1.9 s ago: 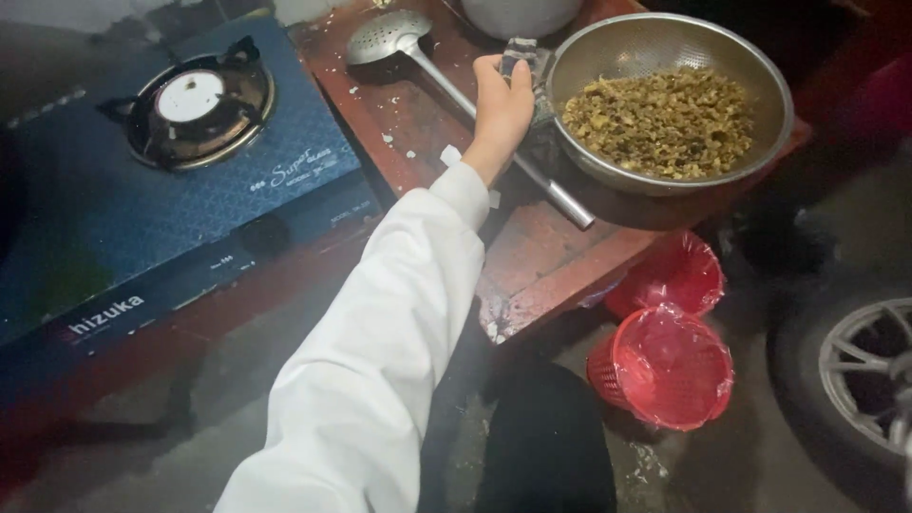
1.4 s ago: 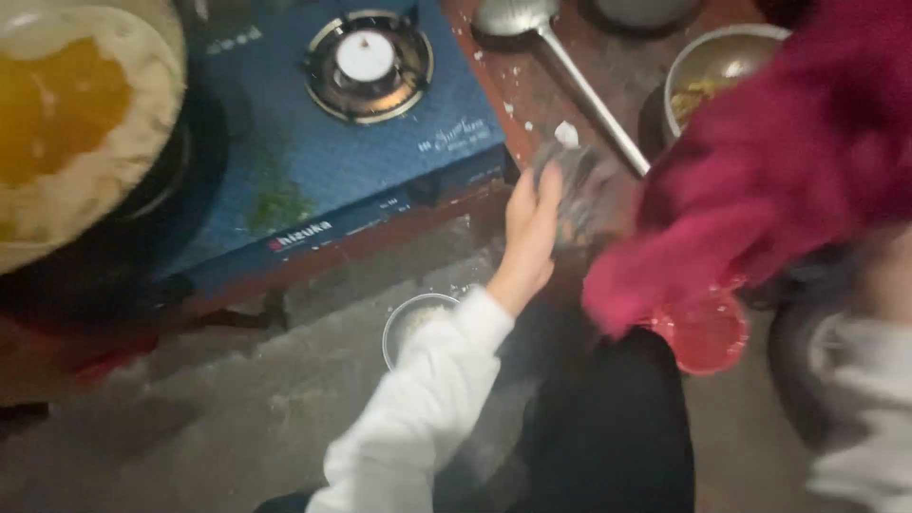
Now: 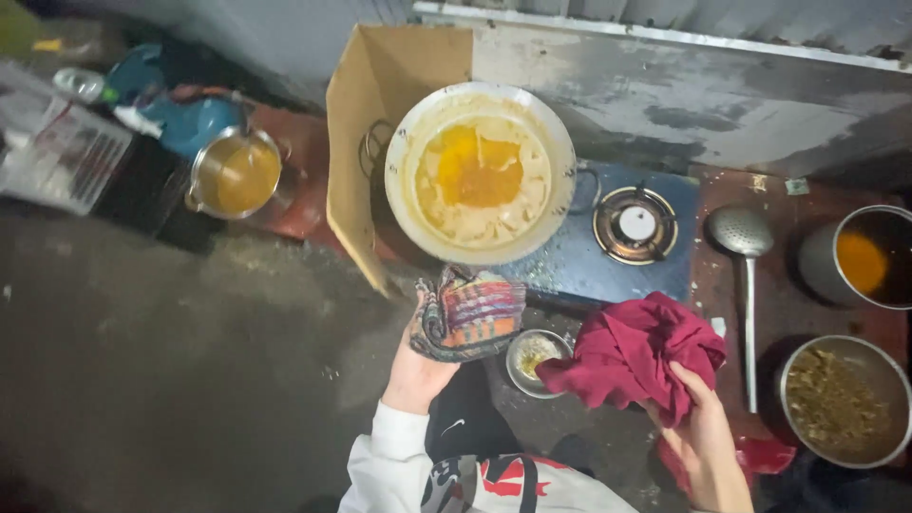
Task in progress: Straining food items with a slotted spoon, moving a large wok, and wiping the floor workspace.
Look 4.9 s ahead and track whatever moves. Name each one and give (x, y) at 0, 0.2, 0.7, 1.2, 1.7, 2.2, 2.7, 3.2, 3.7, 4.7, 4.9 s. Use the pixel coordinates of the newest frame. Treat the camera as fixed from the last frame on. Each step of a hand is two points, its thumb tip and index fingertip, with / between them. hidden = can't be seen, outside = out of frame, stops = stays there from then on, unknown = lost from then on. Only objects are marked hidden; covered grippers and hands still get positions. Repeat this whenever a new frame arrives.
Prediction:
crimson cloth: (641, 356) (573, 317) (513, 293) (503, 343) (481, 331) (482, 371) (555, 452) (549, 375) (521, 298) (602, 261) (599, 261)
patterned grey cloth: (467, 315) (448, 267) (435, 284) (369, 352) (413, 361) (479, 426) (505, 482) (498, 403) (454, 293) (310, 212) (319, 218)
folded cardboard windscreen: (363, 143) (363, 143) (363, 143) (363, 143) (363, 143) (363, 143) (363, 143) (363, 143) (363, 143) (321, 123) (325, 126)
left hand: (425, 300)/(458, 286) (406, 239)/(448, 228) (375, 263)/(399, 265) (323, 340)/(337, 340) (382, 315)/(395, 296) (459, 413)/(463, 400) (479, 363)/(474, 368) (500, 405)/(491, 368) (459, 290)/(470, 280) (312, 193)/(285, 207) (319, 195)/(297, 206)
right hand: (675, 367)/(655, 351) (595, 323)/(577, 317) (503, 306)/(489, 291) (516, 363)/(508, 350) (478, 368)/(459, 352) (526, 410)/(499, 397) (547, 490)/(534, 471) (526, 398)/(532, 387) (518, 316)/(510, 306) (624, 261)/(618, 255) (621, 262)/(614, 258)

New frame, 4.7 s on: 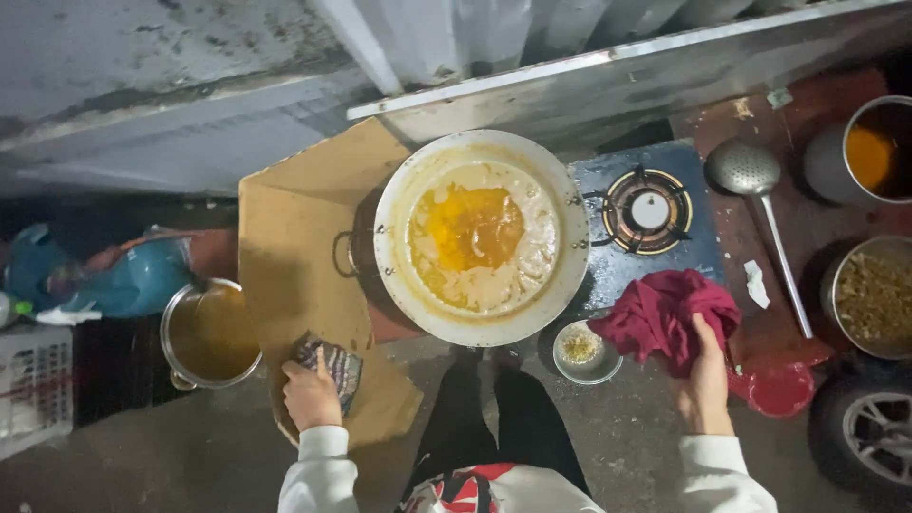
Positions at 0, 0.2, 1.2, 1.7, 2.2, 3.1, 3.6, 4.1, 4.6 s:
crimson cloth: (670, 319) (663, 317) hidden hidden (542, 409) (440, 452) (454, 456) (459, 456) (443, 449)
patterned grey cloth: (331, 368) (339, 364) hidden hidden hidden (403, 487) (415, 490) (421, 497) (405, 509)
metal slotted spoon: (765, 214) (765, 214) (765, 214) (777, 206) (802, 209) (546, 300) (566, 293) (570, 309) (565, 320)
folded cardboard windscreen: (296, 271) (300, 267) (357, 245) stops
right hand: (697, 317)/(683, 306) (692, 315)/(677, 307) (812, 342)/(804, 334) (827, 302)/(826, 301) (820, 351)/(829, 353) (605, 370)/(578, 374) (609, 358)/(585, 369) (614, 393)/(589, 396) (601, 408)/(579, 407)

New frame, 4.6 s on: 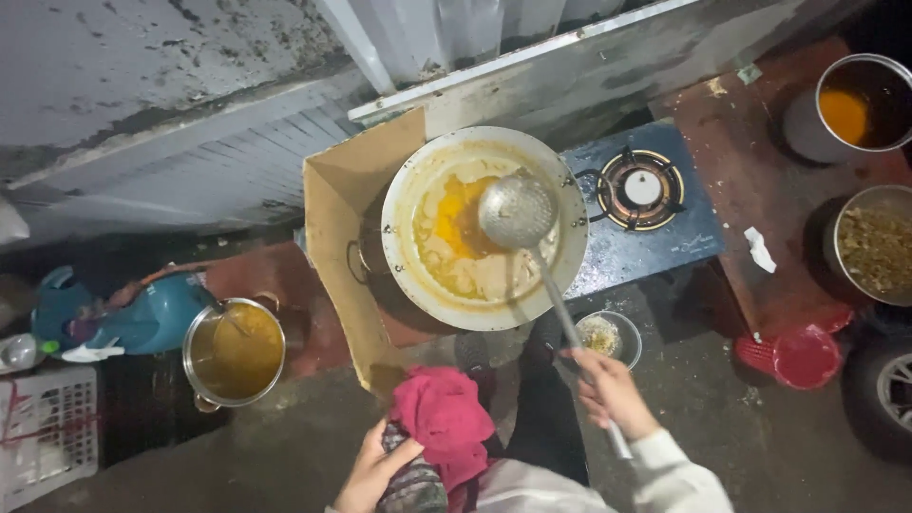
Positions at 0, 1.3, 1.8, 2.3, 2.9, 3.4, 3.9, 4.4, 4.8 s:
crimson cloth: (443, 419) hidden hidden hidden (559, 362) (682, 266) (638, 202) (599, 209) (594, 217)
patterned grey cloth: (410, 477) hidden hidden hidden (502, 426) (386, 400) (349, 369) (327, 314) (327, 283)
metal slotted spoon: (544, 278) outside outside (905, 281) (823, 301) stops
large two-handled wok: (484, 228) (484, 228) (484, 228) (484, 228) (484, 228) (484, 228) (484, 228) (484, 228) (463, 252)
folded cardboard windscreen: (342, 235) (342, 235) (342, 235) (342, 235) (342, 235) (308, 282) (297, 283) (280, 295) (292, 253)
left hand: (418, 449)/(418, 421) (455, 374)/(442, 382) unknown
right hand: (588, 359)/(569, 363) (902, 385)/(901, 388) (911, 348)/(892, 339) (807, 351)/(834, 353) (586, 364)/(581, 361) (719, 257)/(692, 243) (646, 214)/(650, 203) (624, 221)/(619, 221) (601, 221)/(613, 221)

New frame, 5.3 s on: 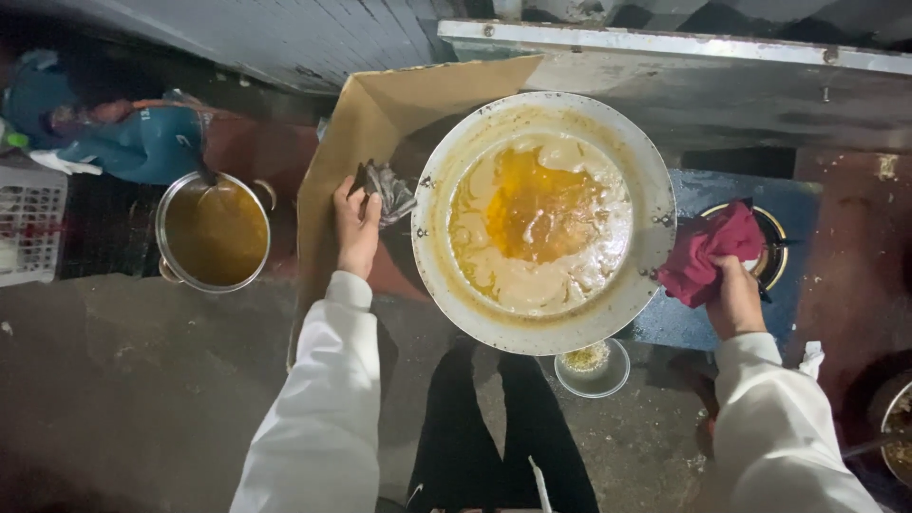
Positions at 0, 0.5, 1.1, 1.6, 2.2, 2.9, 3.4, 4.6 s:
crimson cloth: (708, 254) (707, 253) (707, 252) (741, 279) outside outside outside outside
patterned grey cloth: (386, 194) (389, 194) (393, 198) (405, 199) (568, 355) (674, 407) (652, 368) (602, 328)
large two-handled wok: (543, 224) (539, 226) (538, 227) (559, 236) (685, 459) outside (720, 464) (678, 418)
left hand: (376, 202)/(353, 180) (387, 191)/(385, 193) (386, 192)/(390, 201) (396, 194)/(401, 198) (569, 354)/(562, 342) (678, 406)/(665, 397) (654, 365)/(638, 367) (610, 323)/(589, 319)
right hand: (721, 259)/(707, 250) (716, 240)/(701, 267) (715, 238)/(711, 256) (756, 270)/(742, 273) outside outside outside outside

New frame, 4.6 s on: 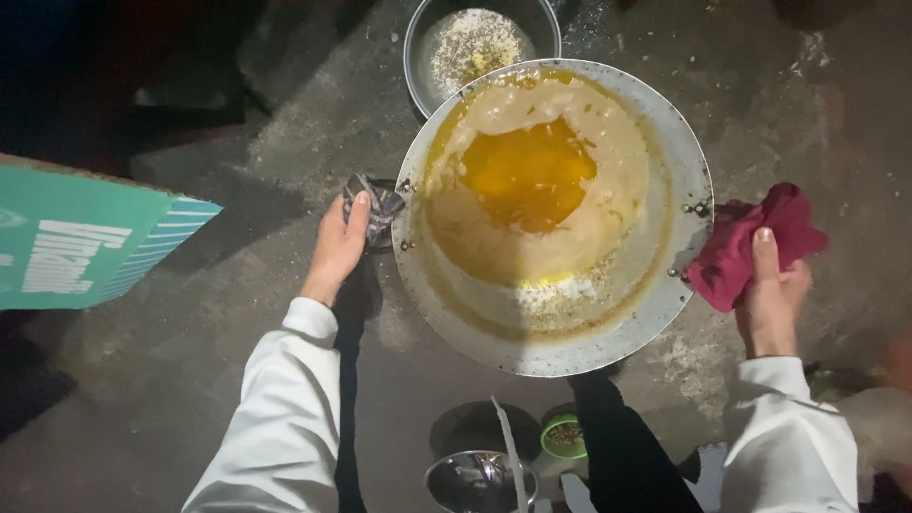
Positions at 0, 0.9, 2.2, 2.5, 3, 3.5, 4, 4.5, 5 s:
crimson cloth: (752, 245) (741, 234) (742, 218) (744, 216) (748, 213) (749, 220) (751, 225) (747, 228) (718, 244)
patterned grey cloth: (372, 205) (369, 203) (367, 207) (367, 207) (368, 198) (371, 191) (377, 188) stops
left hand: (363, 200)/(356, 202) (358, 198)/(340, 201) (354, 199)/(336, 205) (355, 201)/(336, 207) (355, 191)/(337, 199) (361, 182)/(341, 189) (366, 181)/(347, 186) (366, 176)/(344, 184) (370, 183)/(370, 187)
right hand: (765, 239)/(756, 245) (751, 223)/(746, 240) (751, 204)/(751, 221) (753, 202)/(746, 217) (754, 200)/(749, 214) (758, 204)/(750, 219) (758, 210)/(753, 223) (755, 212)/(749, 228) (731, 235)/(719, 230)

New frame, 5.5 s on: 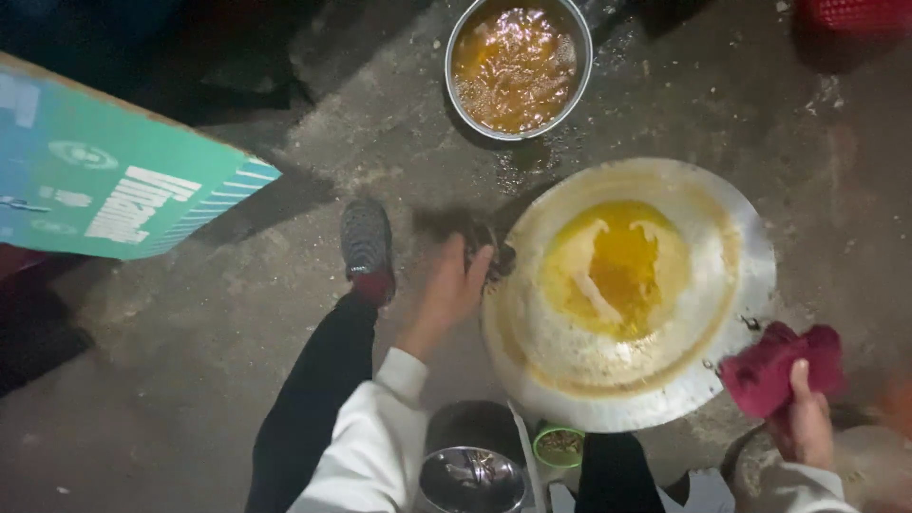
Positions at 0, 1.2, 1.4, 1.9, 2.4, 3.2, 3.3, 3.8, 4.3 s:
metal colander of fried bits: hidden hidden hidden hidden outside outside outside outside (619, 166)
crimson cloth: (778, 368) (853, 361) (843, 369) (843, 368) outside outside outside outside (776, 139)
patterned grey cloth: (487, 254) (553, 226) (558, 226) (527, 226) (646, 198) outside outside outside (459, 216)
metal slotted spoon: hidden hidden hidden hidden outside outside outside outside (589, 194)
large two-handled wok: (630, 294) (694, 261) (689, 269) (606, 194) stops
left hand: (485, 255)/(473, 252) (547, 225)/(540, 221) (552, 226)/(545, 224) (522, 228)/(509, 231) (635, 217)/(623, 224) outside outside outside (469, 223)/(466, 231)
right hand: (807, 363)/(778, 368) (876, 364)/(847, 359) (865, 369)/(854, 356) (871, 381)/(863, 371) outside outside outside outside (766, 144)/(755, 138)

